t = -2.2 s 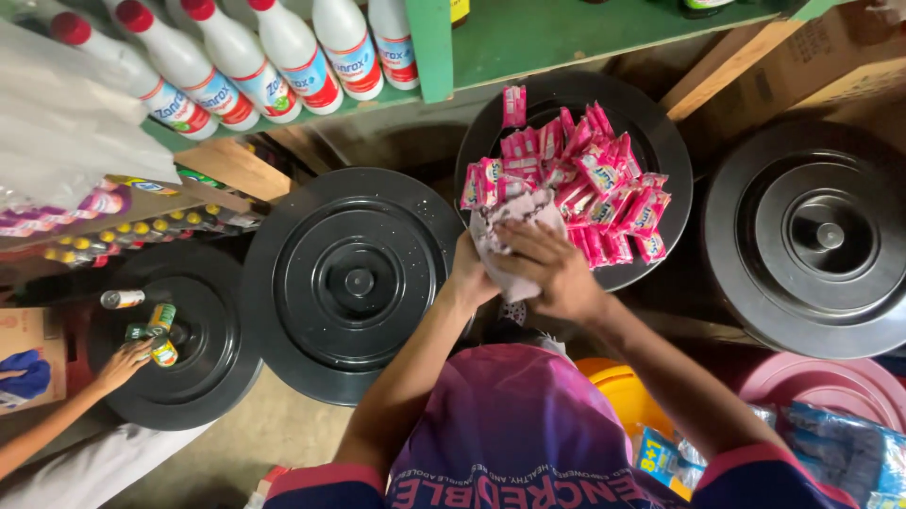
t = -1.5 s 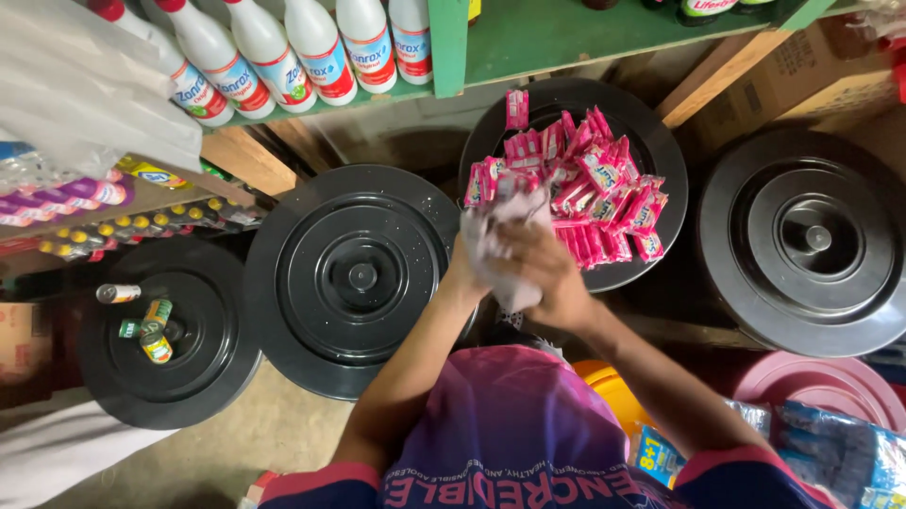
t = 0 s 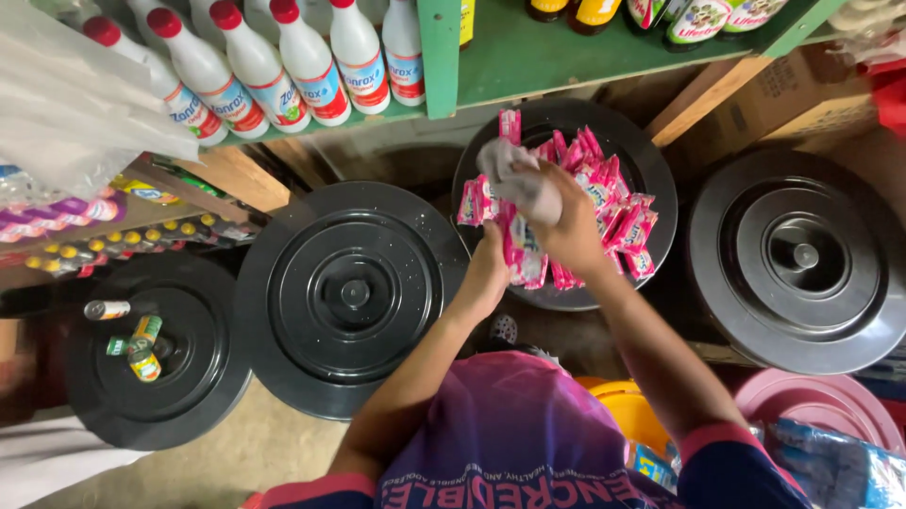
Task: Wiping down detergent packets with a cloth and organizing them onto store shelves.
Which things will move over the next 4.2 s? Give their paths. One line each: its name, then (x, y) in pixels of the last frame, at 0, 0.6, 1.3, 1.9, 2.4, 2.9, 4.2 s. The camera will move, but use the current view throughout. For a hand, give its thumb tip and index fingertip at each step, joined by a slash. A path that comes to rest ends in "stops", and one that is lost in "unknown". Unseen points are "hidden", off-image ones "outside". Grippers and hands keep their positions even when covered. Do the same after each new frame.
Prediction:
grey wiping cloth: (518, 181) (538, 169) (545, 190) (510, 199) (545, 128) (516, 166) (500, 190)
pink Surf detergent packet: (524, 252) (529, 249) (519, 236) (502, 257) (508, 191) (489, 183) (191, 17)
left hand: (510, 230)/(515, 242) (537, 245)/(518, 267) (542, 242)/(528, 226) (479, 209)/(503, 199) (479, 218)/(494, 218) (464, 193)/(471, 203) (252, 61)/(193, 26)
right hand: (511, 226)/(517, 193) (510, 149)/(549, 156) (532, 171)/(538, 190) (507, 235)/(502, 201) (528, 159)/(543, 135) (502, 146)/(509, 138) (506, 146)/(516, 143)

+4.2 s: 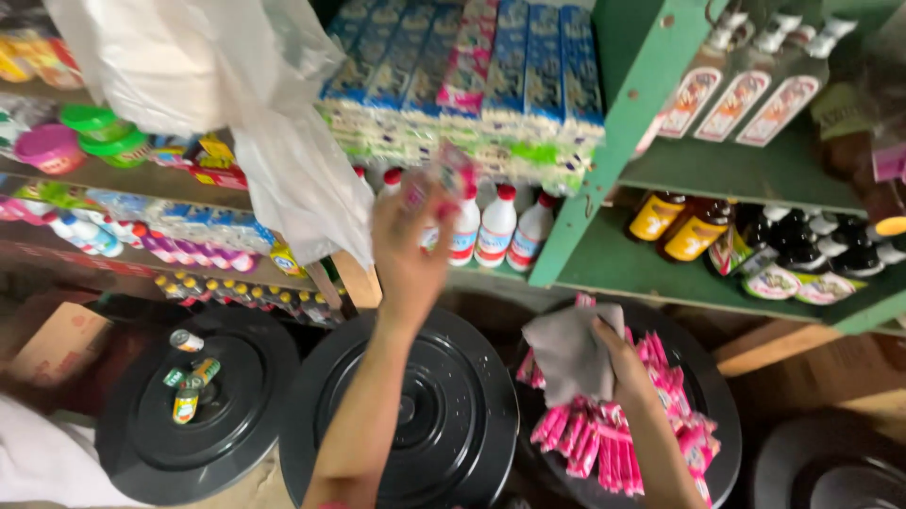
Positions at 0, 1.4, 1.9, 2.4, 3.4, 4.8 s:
grey wiping cloth: (572, 351) hidden hidden (585, 379) outside (575, 358)
pink Surf detergent packet: (442, 181) (441, 34) (446, 3) hidden hidden hidden
left hand: (458, 211)/(445, 187) (435, 45)/(435, 50) (436, 17)/(439, 14) outside (646, 365)/(660, 362) (561, 348)/(591, 359)

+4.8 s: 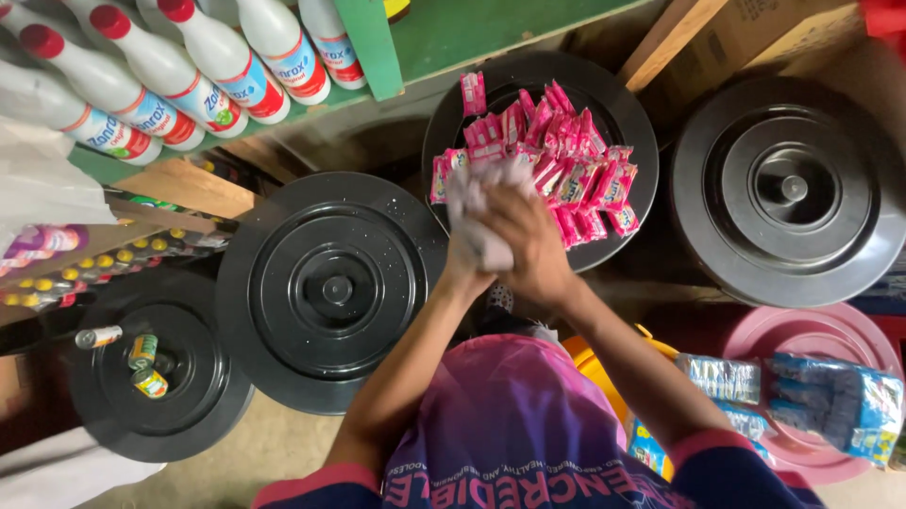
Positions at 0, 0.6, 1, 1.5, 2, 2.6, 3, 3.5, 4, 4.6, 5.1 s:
grey wiping cloth: (486, 209) (523, 198) (545, 191) (496, 202) (504, 186) (502, 184) (571, 138) (529, 164) (517, 146) (540, 157) (469, 263)
pink Surf detergent packet: hidden (538, 252) (537, 254) (516, 238) (494, 222) (526, 247) (513, 213) (509, 208) (505, 196) (528, 224) hidden
left hand: (468, 203)/(507, 196) (521, 228)/(536, 227) (540, 231)/(550, 232) (504, 212)/(510, 201) (439, 202)/(499, 184) (520, 221)/(528, 232) (517, 202)/(515, 188) (514, 213)/(517, 208) (502, 211)/(513, 209) (550, 229)/(526, 182) (516, 220)/(514, 198)
right hand: (477, 271)/(471, 209) (536, 188)/(532, 185) (529, 182)/(550, 195) (493, 247)/(496, 202) (495, 227)/(494, 183) (488, 190)/(511, 192) (577, 122)/(574, 124) (506, 155)/(521, 169) (512, 158)/(536, 132) (526, 144)/(536, 164) (489, 328)/(467, 269)

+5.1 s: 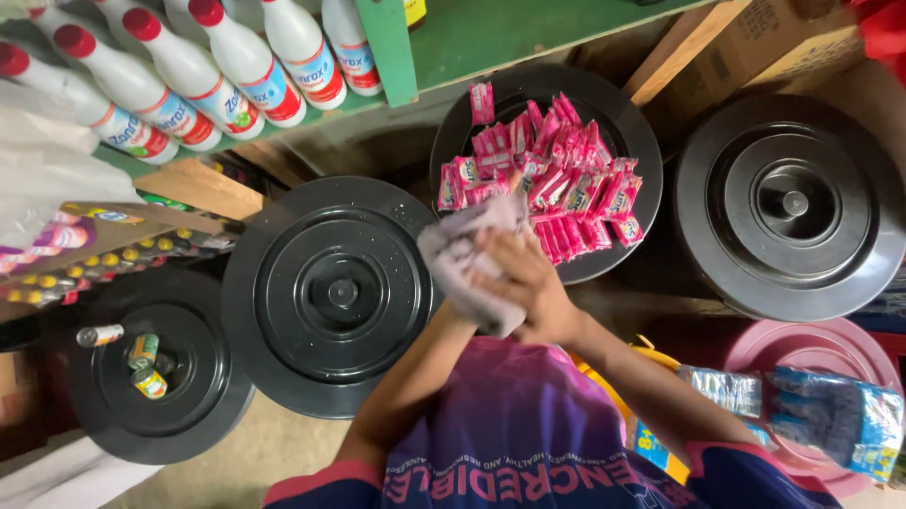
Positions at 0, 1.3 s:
grey wiping cloth: (477, 257) (512, 219)
left hand: (524, 218)/(523, 196) (491, 226)/(474, 193)
right hand: (496, 322)/(476, 264) (491, 191)/(502, 186)

